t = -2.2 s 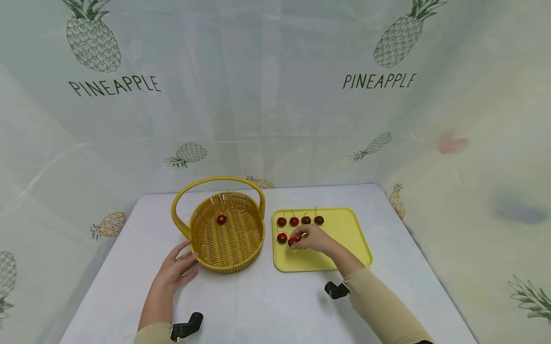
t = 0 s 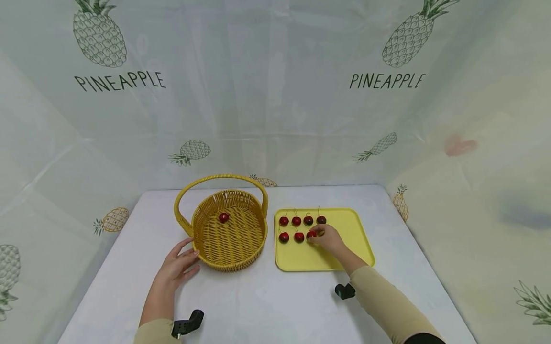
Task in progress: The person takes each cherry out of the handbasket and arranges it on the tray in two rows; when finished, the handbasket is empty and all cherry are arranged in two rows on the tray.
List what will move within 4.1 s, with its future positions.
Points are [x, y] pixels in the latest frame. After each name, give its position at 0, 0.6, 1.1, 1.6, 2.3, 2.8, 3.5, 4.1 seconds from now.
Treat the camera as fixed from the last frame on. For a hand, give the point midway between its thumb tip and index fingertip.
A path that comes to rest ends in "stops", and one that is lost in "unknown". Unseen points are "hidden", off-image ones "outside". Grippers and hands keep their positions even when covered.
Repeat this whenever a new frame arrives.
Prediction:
right hand: [311, 239] [311, 239] [308, 232] [278, 229] [242, 232] [226, 227] [220, 221] [218, 223]

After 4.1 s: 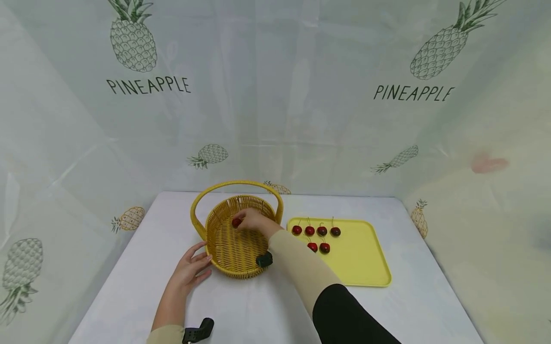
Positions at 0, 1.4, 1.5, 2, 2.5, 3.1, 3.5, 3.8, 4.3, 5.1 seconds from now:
dark red cherry: [236, 223] [238, 224] [238, 223] [238, 227] [246, 230] [262, 237] [279, 241] [290, 242] [311, 244] [332, 248]
right hand: [233, 228] [235, 230] [235, 230] [236, 233] [244, 237] [258, 243] [275, 247] [288, 249] [310, 250] [331, 250]

